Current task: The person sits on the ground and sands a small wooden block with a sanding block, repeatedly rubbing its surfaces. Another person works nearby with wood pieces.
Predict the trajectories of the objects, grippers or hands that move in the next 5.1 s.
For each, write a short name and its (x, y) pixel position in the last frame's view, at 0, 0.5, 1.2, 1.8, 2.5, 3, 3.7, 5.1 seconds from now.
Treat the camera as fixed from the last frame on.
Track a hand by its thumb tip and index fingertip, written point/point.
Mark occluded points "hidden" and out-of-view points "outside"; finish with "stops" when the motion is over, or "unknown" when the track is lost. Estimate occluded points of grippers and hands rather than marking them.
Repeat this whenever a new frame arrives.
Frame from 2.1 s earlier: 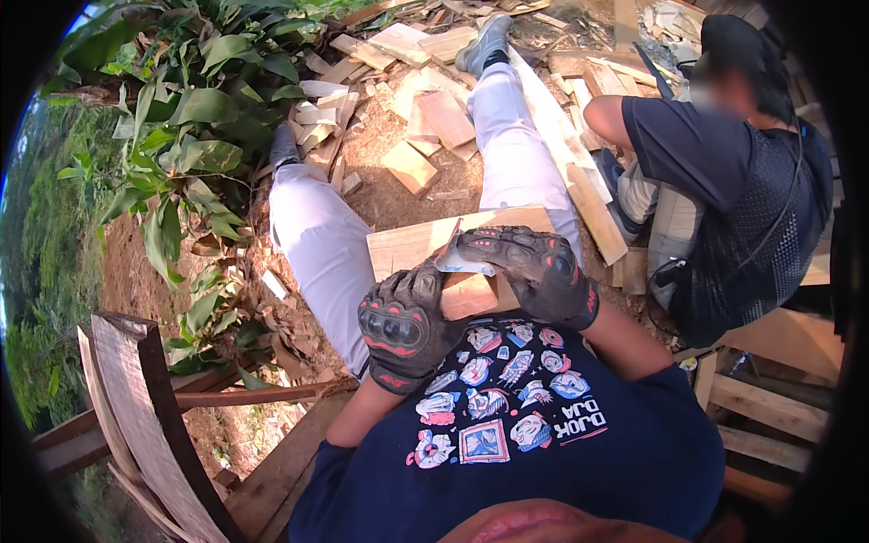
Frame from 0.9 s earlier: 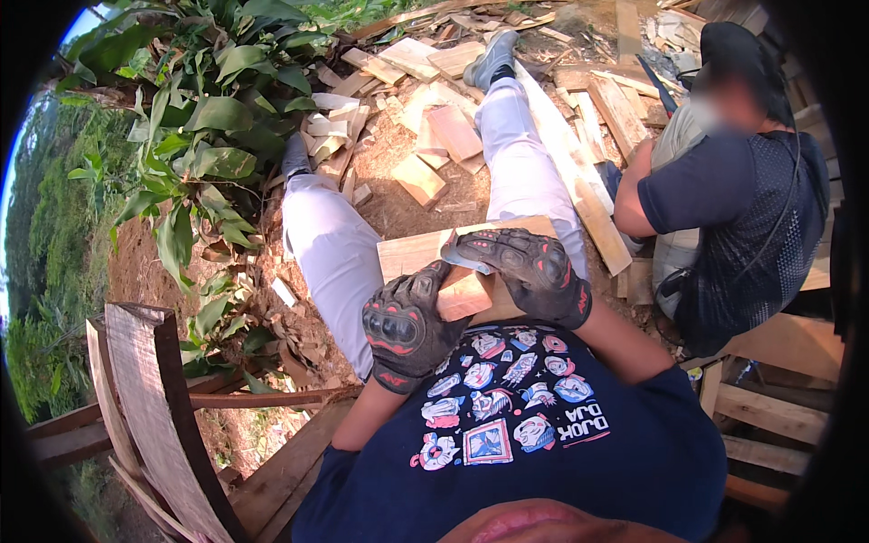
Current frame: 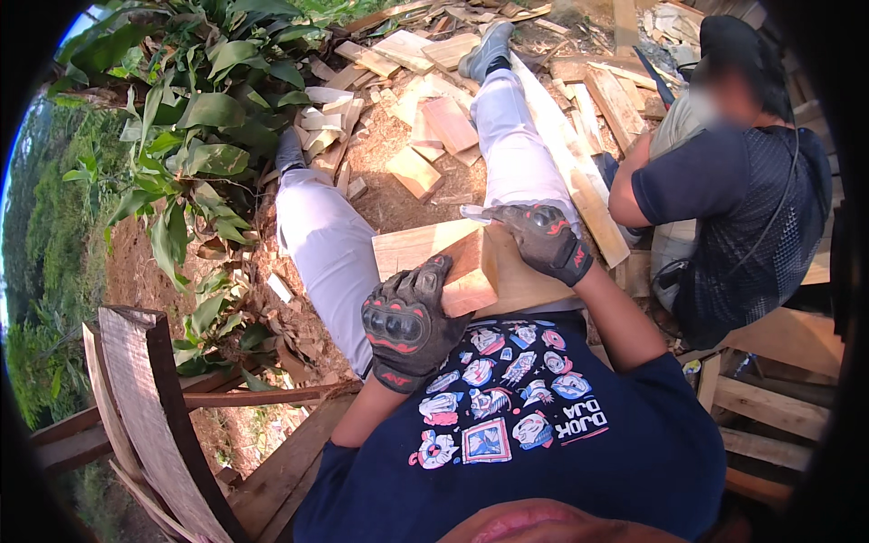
small reddish wooden block: (467, 271) (469, 280) (464, 268) (429, 263) (417, 261) (452, 270) (476, 289) (504, 284)
folded gray sandpaper: (475, 213) (470, 221) (474, 210) (451, 221) (436, 224) (483, 178) (481, 237) (487, 240)
left hand: (467, 306)/(443, 261) (468, 312)/(446, 265) (467, 298)/(436, 261) (452, 280)/(414, 261) (439, 276)/(408, 257) (455, 296)/(426, 263) (457, 317)/(455, 266) (480, 308)/(476, 263)
right hand: (510, 229)/(492, 213) (504, 240)/(484, 224) (495, 233)/(477, 216) (503, 239)/(469, 209) (489, 229)/(458, 202) (522, 202)/(494, 180) (526, 246)/(501, 227) (525, 259)/(494, 237)

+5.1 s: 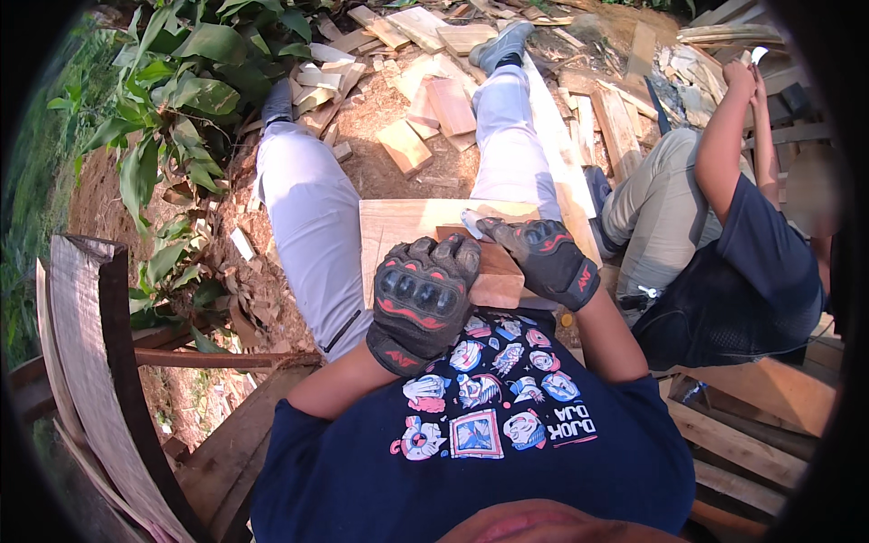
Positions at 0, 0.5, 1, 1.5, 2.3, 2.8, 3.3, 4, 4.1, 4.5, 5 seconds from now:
folded gray sandpaper: (475, 225) (478, 225) (479, 240) (476, 240) (479, 240) (476, 236) (481, 233) (487, 231) (489, 234) stops
left hand: (463, 292)/(467, 245) (455, 291)/(460, 242) (458, 289)/(463, 240) (459, 286)/(468, 242) (450, 282)/(470, 220) (454, 279)/(469, 220) stops
right hand: (510, 250)/(483, 223) (511, 252)/(484, 223) (510, 260)/(486, 230) (503, 260)/(482, 227) (506, 260)/(485, 234) (503, 251)/(480, 229) (507, 249)/(488, 231) (518, 254)/(497, 232) (525, 257)/(499, 233) (517, 259)/(503, 241) (521, 258)/(496, 233)

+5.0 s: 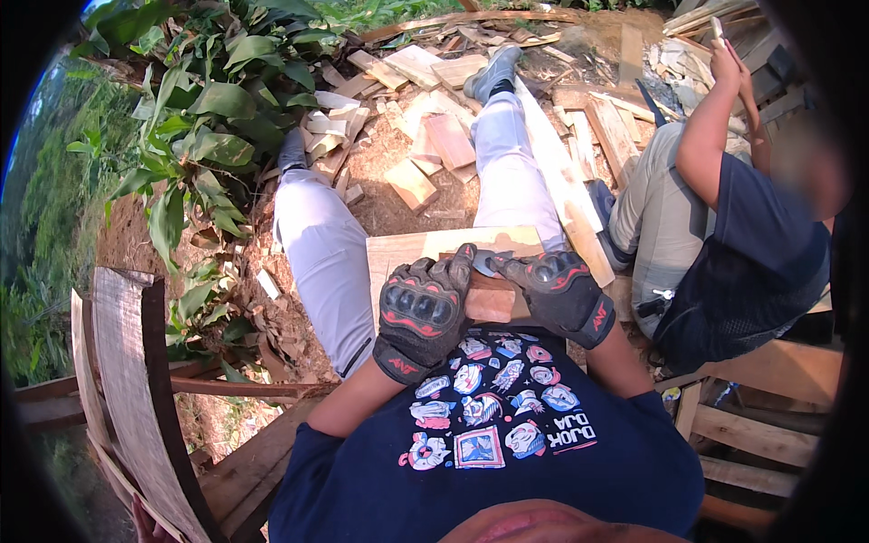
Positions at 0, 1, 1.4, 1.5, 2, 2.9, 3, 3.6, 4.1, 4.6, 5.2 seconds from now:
folded gray sandpaper: (486, 262) (485, 259) (485, 259) (485, 254) (488, 246) (477, 248) (477, 248) (478, 248) (478, 248) (478, 247) (483, 243)
right hand: (520, 278)/(494, 257) (510, 275)/(490, 257) (513, 276)/(500, 262) (508, 270)/(496, 256) (499, 259)/(494, 253) (494, 261)/(494, 253) (494, 261)/(494, 253) (493, 261)/(492, 251) (492, 260)/(491, 250) (492, 260)/(492, 251) (508, 272)/(495, 243)

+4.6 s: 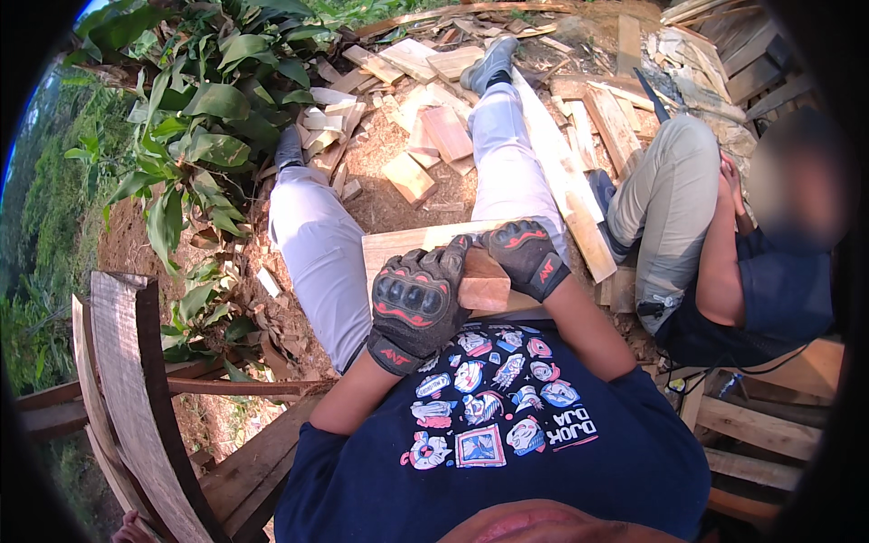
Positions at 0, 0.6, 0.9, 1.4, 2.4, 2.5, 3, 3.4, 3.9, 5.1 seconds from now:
small reddish wooden block: (482, 278) (479, 281) (470, 282) (470, 284) (459, 274) (455, 275) (457, 271) (462, 267) (455, 270) (453, 260)
folded gray sandpaper: (477, 240) (481, 235) (477, 246) (477, 251) (489, 239) (481, 240) (482, 234) (490, 229) (479, 230) (473, 205)
left hand: (465, 298)/(462, 241) (460, 300)/(459, 258) (452, 303)/(451, 258) (448, 301)/(454, 260) (446, 292)/(445, 246) (446, 292)/(444, 246) (449, 288)/(447, 244) (459, 281)/(453, 248) (449, 289)/(446, 247) (444, 299)/(436, 241)
right hand: (491, 252)/(491, 243) (507, 265)/(493, 235) (503, 267)/(483, 246) (496, 272)/(475, 251) (503, 272)/(484, 239) (502, 278)/(485, 241) (501, 276)/(490, 233) (498, 267)/(489, 230) (501, 270)/(484, 235) (484, 226)/(481, 208)

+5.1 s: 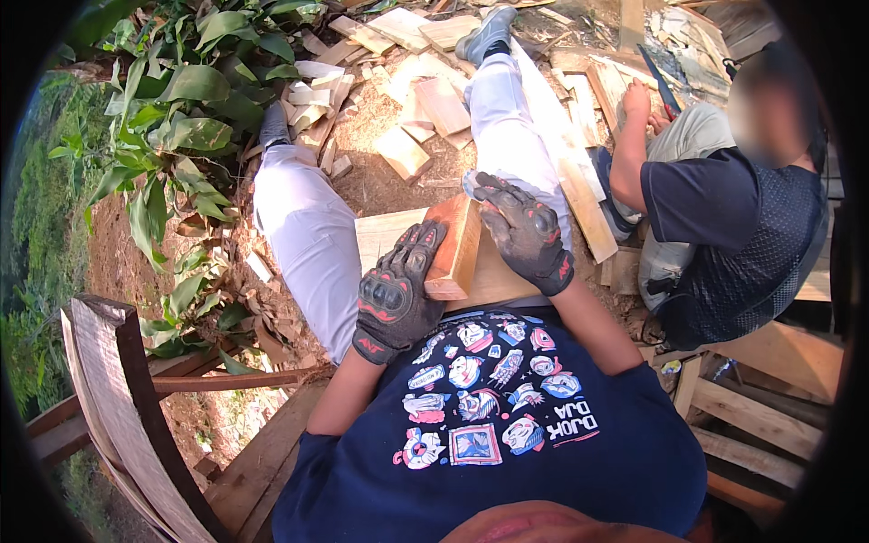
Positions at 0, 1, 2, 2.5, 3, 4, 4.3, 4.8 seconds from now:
folded gray sandpaper: (474, 186) (474, 190) (480, 207) (485, 208) (470, 192) (486, 225) (470, 195) (470, 225)
left hand: (445, 287)/(435, 226) (454, 277)/(445, 223) (450, 279)/(450, 224) (449, 278)/(453, 226) (448, 280)/(454, 226) (451, 282)/(453, 230) (444, 271)/(446, 227) (441, 281)/(446, 229)
right hand: (486, 209)/(482, 189) (496, 178)/(488, 170) (488, 201)/(479, 183) (482, 196)/(492, 189) (476, 192)/(474, 176) (478, 202)/(475, 186) (465, 190)/(462, 174) (459, 206)/(460, 195)

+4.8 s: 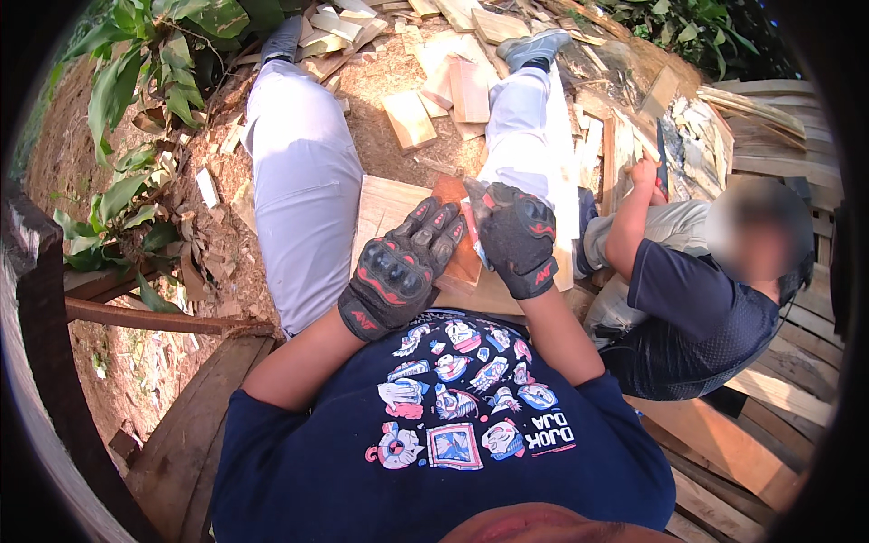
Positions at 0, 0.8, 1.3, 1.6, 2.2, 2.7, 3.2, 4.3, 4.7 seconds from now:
folded gray sandpaper: (474, 224) (483, 171) (482, 165) (473, 201) (469, 200) (450, 223) (452, 207) (464, 217) (467, 186)
right hand: (472, 202)/(474, 190) (478, 166)/(485, 158) (479, 156)/(491, 157) (466, 176)/(473, 165) (464, 187)/(469, 172) (446, 204)/(450, 182) (453, 195)/(470, 197) (463, 194)/(482, 204) (465, 177)/(483, 184)

